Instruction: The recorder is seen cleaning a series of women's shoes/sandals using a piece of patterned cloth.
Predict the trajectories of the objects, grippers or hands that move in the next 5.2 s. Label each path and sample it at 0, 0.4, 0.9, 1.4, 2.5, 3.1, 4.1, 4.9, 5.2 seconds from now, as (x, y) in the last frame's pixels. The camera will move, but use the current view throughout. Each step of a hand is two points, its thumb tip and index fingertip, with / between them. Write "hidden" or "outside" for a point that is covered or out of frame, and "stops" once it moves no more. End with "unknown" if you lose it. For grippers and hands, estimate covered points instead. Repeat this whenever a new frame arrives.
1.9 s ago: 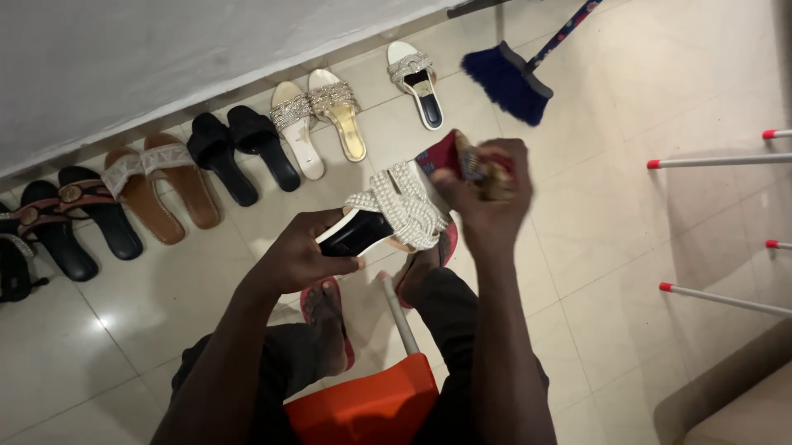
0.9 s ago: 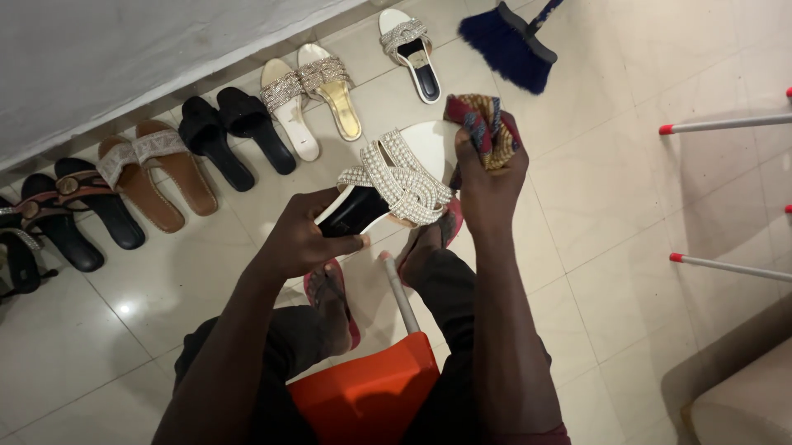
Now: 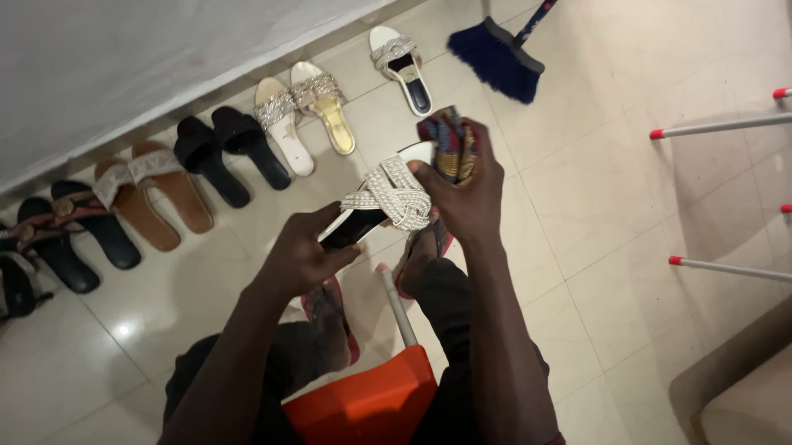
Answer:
white beaded sandal with black insole: (386, 198) (385, 188) (336, 154) (298, 119) (366, 80) stops
gold rhinestone sandal: (324, 106) (324, 106) (324, 106) (324, 106) (324, 106) (324, 106) (347, 128) (230, 142) (257, 129)
multicolored patterned cloth: (448, 143) (470, 139) (453, 142) (432, 152) (493, 106) (494, 115) (402, 110) (274, 230) (343, 190)
left hand: (358, 253)/(358, 209) (391, 202)/(378, 181) (350, 181)/(333, 160) (322, 163)/(307, 145) (374, 115)/(359, 103) (375, 127)/(364, 116) (367, 162)/(355, 149) (173, 193)/(254, 159) (239, 171)/(289, 167)
right hand: (408, 163)/(446, 121) (455, 137)/(458, 132) (434, 151)/(460, 131) (421, 162)/(438, 142) (497, 91)/(487, 86) (496, 100)/(483, 103) (400, 118)/(409, 86) (282, 253)/(257, 224) (346, 180)/(329, 179)

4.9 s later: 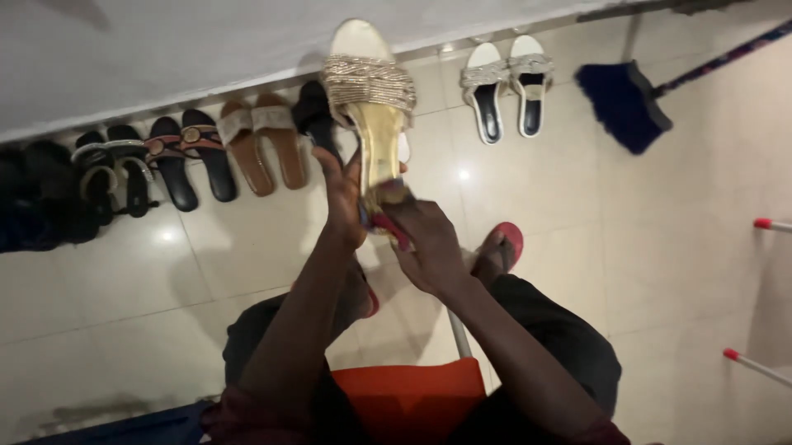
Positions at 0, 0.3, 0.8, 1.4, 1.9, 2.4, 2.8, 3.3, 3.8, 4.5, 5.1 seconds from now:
gold rhinestone sandal: (374, 117) (408, 113) (435, 117) (448, 121) (445, 121) (436, 121) (414, 133) (402, 117) (423, 119) (448, 136) (385, 107)
multicolored patterned cloth: (391, 213) (461, 193) (442, 199) (435, 207) (426, 214) (431, 220) (466, 146) (426, 185) (435, 160) (466, 151) (398, 249)
left hand: (310, 151)/(385, 138) (379, 148)/(416, 155) (408, 163)/(422, 177) (410, 170)/(421, 187) (406, 168)/(417, 183) (391, 163)/(398, 192) (421, 200)/(424, 164) (424, 217)/(422, 160) (419, 201)/(424, 164) (437, 200)/(442, 173) (376, 144)/(403, 138)
right hand: (391, 236)/(378, 202) (467, 183)/(450, 178) (443, 199)/(449, 136) (444, 198)/(449, 152) (427, 210)/(430, 166) (426, 219)/(420, 192) (478, 156)/(485, 121) (420, 197)/(421, 171) (431, 176)/(477, 113) (452, 166)/(452, 144) (391, 260)/(390, 243)

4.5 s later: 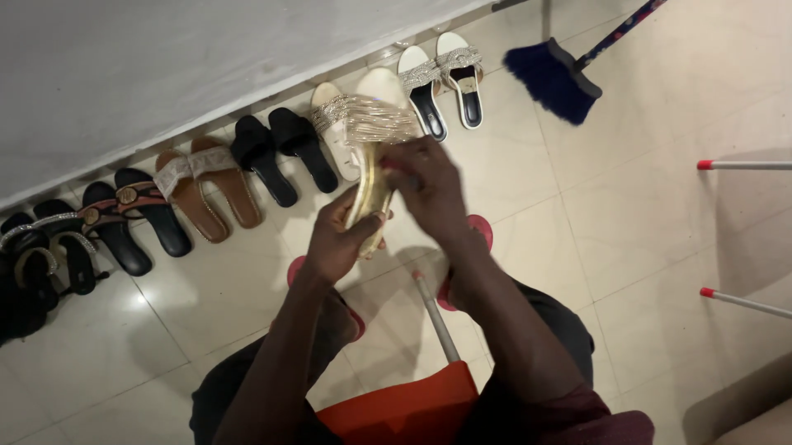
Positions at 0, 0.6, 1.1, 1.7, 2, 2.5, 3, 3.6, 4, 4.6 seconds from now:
gold rhinestone sandal: (376, 151) (304, 137) (282, 141) (294, 155) (277, 191) (289, 173) (309, 170) (307, 151) (290, 147) (353, 170)
multicolored patterned cloth: (394, 164) (350, 273) (404, 188) (425, 184) (404, 199) (390, 203) (382, 197) (387, 200) (420, 177) (523, 140)
left hand: (379, 216)/(380, 187) (301, 176)/(331, 163) (341, 208)/(311, 148) (314, 192)/(308, 152) (303, 196)/(299, 186) (312, 196)/(307, 170) (332, 199)/(329, 175) (339, 200)/(324, 163) (325, 196)/(307, 150) (386, 213)/(372, 190)
right hand: (384, 180)/(377, 161) (345, 286)/(340, 269) (396, 188)/(397, 184) (431, 151)/(422, 151) (413, 167)/(401, 170) (389, 169)/(384, 174) (379, 162)/(376, 167) (382, 165)/(378, 170) (430, 141)/(419, 144) (564, 120)/(537, 109)

